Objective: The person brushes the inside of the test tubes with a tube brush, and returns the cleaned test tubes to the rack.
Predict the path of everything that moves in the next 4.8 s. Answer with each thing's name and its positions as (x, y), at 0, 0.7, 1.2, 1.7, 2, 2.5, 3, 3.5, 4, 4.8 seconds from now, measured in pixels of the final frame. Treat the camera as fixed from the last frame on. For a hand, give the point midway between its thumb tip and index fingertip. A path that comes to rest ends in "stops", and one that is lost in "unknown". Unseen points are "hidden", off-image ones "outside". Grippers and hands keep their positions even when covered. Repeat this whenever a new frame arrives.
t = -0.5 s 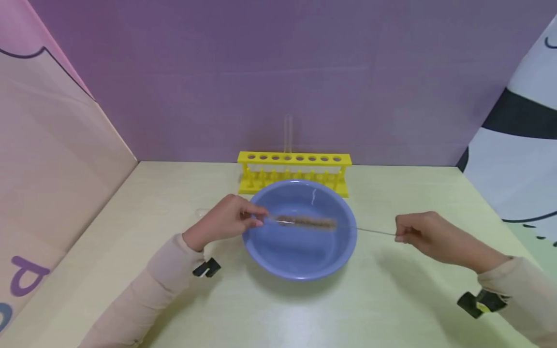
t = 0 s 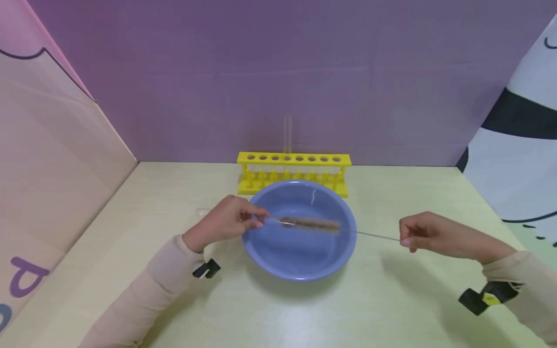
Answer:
wire-handled tube brush with brown bristles: (339, 229) (339, 226) (340, 220) (341, 218) (343, 217) (344, 216) (346, 216) (348, 217) (351, 216) (361, 214)
right hand: (406, 246) (404, 241) (406, 228) (404, 226) (408, 219) (409, 216) (413, 216) (417, 215) (421, 215) (435, 213)

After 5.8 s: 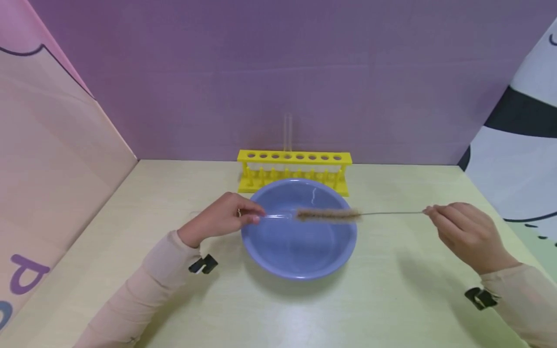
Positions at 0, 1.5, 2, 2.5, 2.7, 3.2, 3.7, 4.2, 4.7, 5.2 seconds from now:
wire-handled tube brush with brown bristles: (359, 215) (348, 217) (337, 218) (326, 219) (321, 220) (314, 221) (308, 220) (303, 220) (299, 216) (297, 216)
right hand: (433, 214) (413, 219) (399, 228) (392, 235) (389, 236) (382, 237) (374, 237) (366, 234) (363, 227) (363, 225)

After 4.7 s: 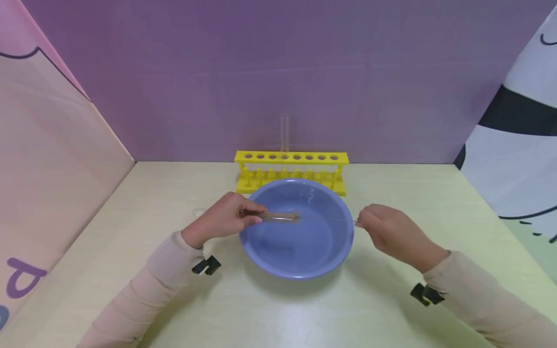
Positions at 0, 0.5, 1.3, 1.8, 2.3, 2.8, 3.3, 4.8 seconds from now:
clear glass test tube: (245, 215) (246, 215) (249, 217) (250, 217) (250, 217) (251, 216) (253, 218) (258, 217)
wire-handled tube brush with brown bristles: (297, 217) (294, 216) (284, 220) (280, 220) (276, 220) (272, 218) (268, 218) (263, 217)
left hand: (266, 217) (268, 219) (271, 221) (273, 221) (273, 221) (275, 221) (277, 222) (281, 223)
right hand: (361, 226) (361, 224) (348, 231) (344, 233) (339, 230) (331, 231) (325, 230) (319, 226)

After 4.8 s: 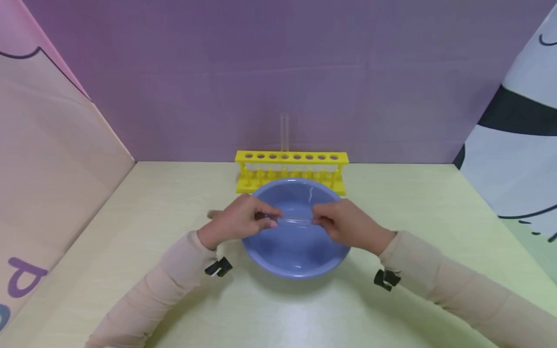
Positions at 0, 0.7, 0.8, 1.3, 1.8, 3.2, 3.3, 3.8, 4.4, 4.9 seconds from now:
clear glass test tube: (259, 217) (260, 216) (260, 215) (259, 215) (259, 215) (252, 214) (252, 214) (251, 215) (248, 214) (246, 212)
wire-handled tube brush with brown bristles: (264, 217) (269, 217) (270, 216) (275, 216) (279, 216) (294, 216) (295, 216) (299, 219) (302, 218) (305, 214)
left hand: (281, 223) (282, 221) (282, 221) (281, 220) (280, 219) (273, 218) (273, 218) (272, 219) stops
right hand: (319, 226) (324, 224) (326, 224) (334, 225) (337, 225) (358, 228) (360, 228) (367, 231) (369, 229) (370, 223)

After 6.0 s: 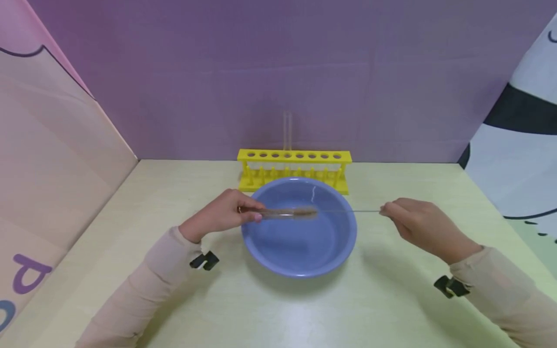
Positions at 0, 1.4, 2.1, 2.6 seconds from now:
wire-handled tube brush with brown bristles: (317, 212) (333, 208) (339, 201) hidden
right hand: (386, 216) (405, 212) (410, 206) unknown

